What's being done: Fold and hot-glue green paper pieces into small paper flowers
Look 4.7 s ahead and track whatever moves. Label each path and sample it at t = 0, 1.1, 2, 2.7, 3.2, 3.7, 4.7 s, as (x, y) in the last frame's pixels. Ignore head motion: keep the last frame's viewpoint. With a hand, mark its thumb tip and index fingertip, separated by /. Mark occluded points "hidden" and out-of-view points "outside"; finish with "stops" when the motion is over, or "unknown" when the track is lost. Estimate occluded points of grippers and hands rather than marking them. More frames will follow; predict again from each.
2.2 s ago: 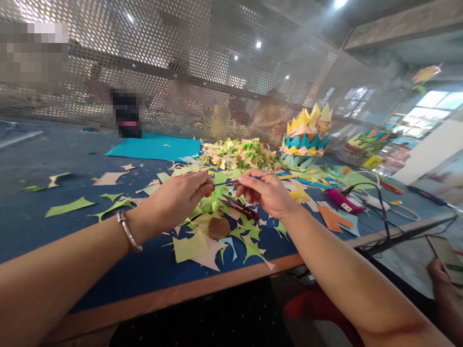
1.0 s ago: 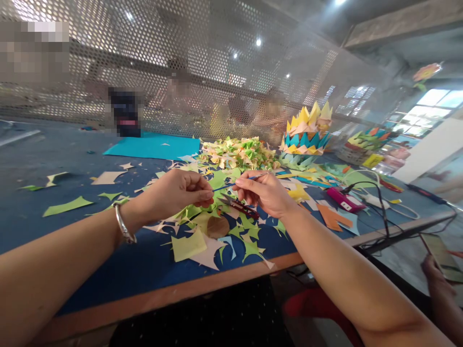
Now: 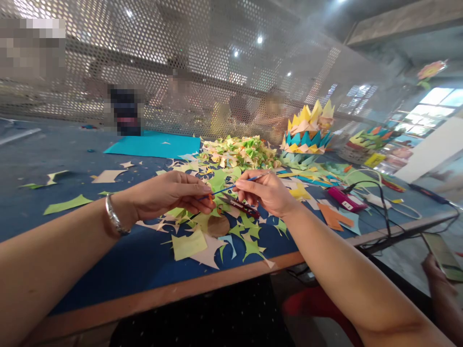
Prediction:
thin blue quilling tool: (236, 185) (236, 185) (238, 185) (241, 179) (246, 173) stops
small orange paper strip coil: (211, 198) (214, 201) (215, 201) (215, 202) (216, 192) (218, 192) (214, 189)
left hand: (216, 193)/(210, 204) (220, 200)/(213, 211) (218, 208)/(210, 210) (221, 200)/(216, 201) (221, 193)/(211, 192) (224, 192)/(214, 192) (215, 177)/(216, 193)
right hand: (233, 183)/(237, 193) (234, 179)/(235, 194) (235, 177)/(236, 196) (242, 168)/(240, 186) (251, 162)/(251, 180) (246, 164)/(246, 181) (245, 166)/(246, 182)

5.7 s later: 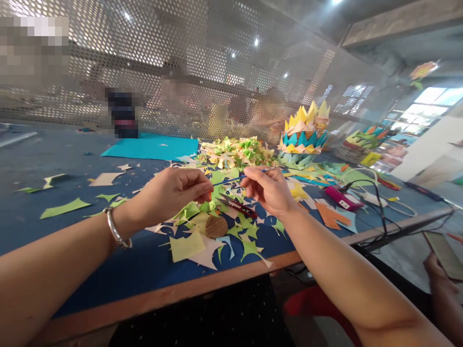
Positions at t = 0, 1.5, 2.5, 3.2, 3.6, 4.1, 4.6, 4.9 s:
right hand: (242, 168)/(241, 186) (238, 174)/(240, 189) (239, 172)/(240, 190) (239, 173)/(240, 188) (237, 178)/(238, 190) (240, 173)/(240, 187) stops

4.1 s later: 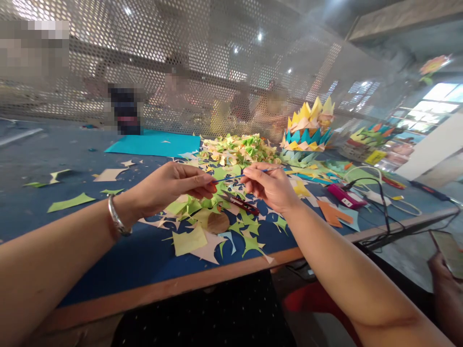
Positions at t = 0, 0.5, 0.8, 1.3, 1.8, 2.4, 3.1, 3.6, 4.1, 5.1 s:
left hand: (218, 182)/(215, 190) (215, 189)/(213, 198) (211, 182)/(210, 189) (213, 193)/(209, 198) (216, 194)/(209, 198) (215, 201)/(210, 198) (219, 192)/(211, 190) (221, 201)/(214, 195) (224, 201)/(213, 196) (226, 198)/(215, 191)

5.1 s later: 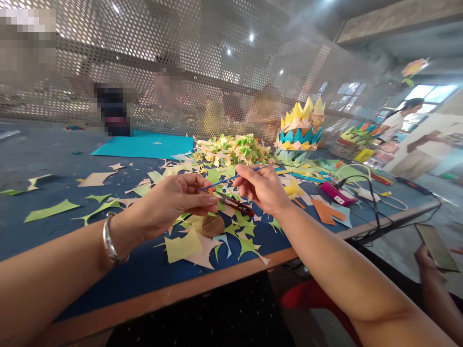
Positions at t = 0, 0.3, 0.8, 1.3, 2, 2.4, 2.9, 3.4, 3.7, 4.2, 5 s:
thin blue quilling tool: (234, 177) (236, 177) (237, 180) (235, 183) (234, 183) (234, 184) (235, 184) (240, 161) (240, 159) (238, 168) (242, 182)
small orange paper strip coil: (211, 191) (209, 187) (214, 195) (209, 195) (211, 198) (209, 201) (211, 198) (215, 190) (215, 189) (213, 189) (214, 194)
left hand: (220, 201)/(209, 193) (206, 175)/(213, 189) (216, 197)/(214, 201) (215, 198)/(205, 201) (217, 198)/(209, 204) (215, 199)/(209, 206) (214, 200)/(204, 208) (215, 186)/(210, 197) (215, 185)/(211, 195) (210, 184)/(203, 197) (216, 191)/(208, 204)
right hand: (235, 164)/(234, 187) (235, 163)/(234, 187) (235, 167)/(234, 189) (229, 174)/(233, 193) (228, 175)/(233, 193) (227, 176)/(234, 194) (227, 177)/(234, 195) (212, 198)/(226, 204) (204, 201)/(222, 212) (206, 199)/(220, 209) (216, 183)/(224, 200)

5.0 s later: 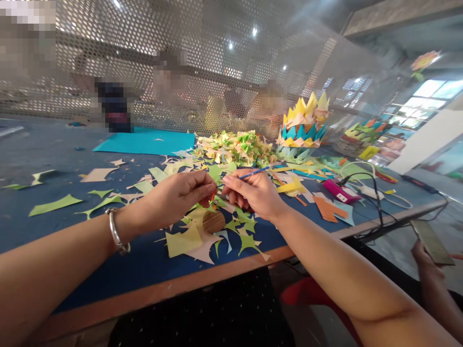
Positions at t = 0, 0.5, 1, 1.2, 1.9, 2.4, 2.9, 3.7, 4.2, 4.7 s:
thin blue quilling tool: (243, 177) (242, 180) (241, 184) (242, 184) (242, 188) (243, 188) (248, 181) hidden hidden hidden
small orange paper strip coil: (215, 190) (214, 196) (214, 196) (214, 197) (214, 197) (211, 195) (210, 186) (203, 177) (204, 179) (205, 183)
left hand: (217, 186)/(209, 200) (221, 192)/(209, 206) (216, 200)/(207, 206) (215, 201)/(205, 208) (218, 203)/(204, 208) (216, 200)/(204, 195) (216, 191)/(207, 185) (206, 179)/(198, 171) (208, 181)/(199, 173) (211, 183)/(201, 173)
right hand: (217, 178)/(224, 196) (213, 188)/(223, 197) (213, 194)/(222, 200) (213, 195)/(222, 200) (215, 200)/(222, 201) (215, 194)/(225, 200) (223, 181)/(228, 193) (238, 182)/(253, 184) (210, 179)/(213, 182) (208, 182)/(205, 186)

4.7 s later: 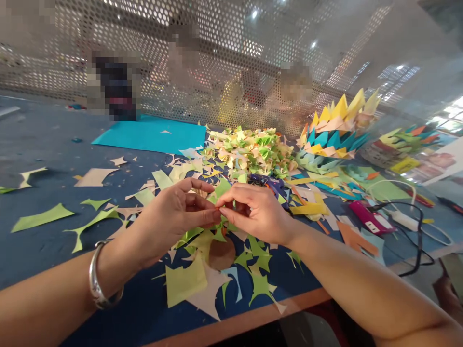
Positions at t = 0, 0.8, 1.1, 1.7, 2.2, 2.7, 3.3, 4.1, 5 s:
small orange paper strip coil: (217, 210) (217, 205) (217, 202) (219, 203) (217, 201) (216, 201) (217, 204) (215, 199) (211, 200)
left hand: (225, 214)/(212, 192) (221, 207)/(214, 198) (221, 205)/(213, 199) (218, 208)/(212, 199) (226, 203)/(220, 202) (223, 203)/(213, 199) (221, 204)/(214, 200) (217, 196)/(205, 190) (210, 202)/(210, 201)
right hand: (221, 210)/(216, 214) (221, 206)/(219, 212) (222, 204)/(219, 210) (222, 204)/(219, 209) (223, 203)/(220, 210) (222, 204)/(219, 208) (221, 205)/(217, 207) (222, 204)/(219, 207) (220, 223)/(229, 227)

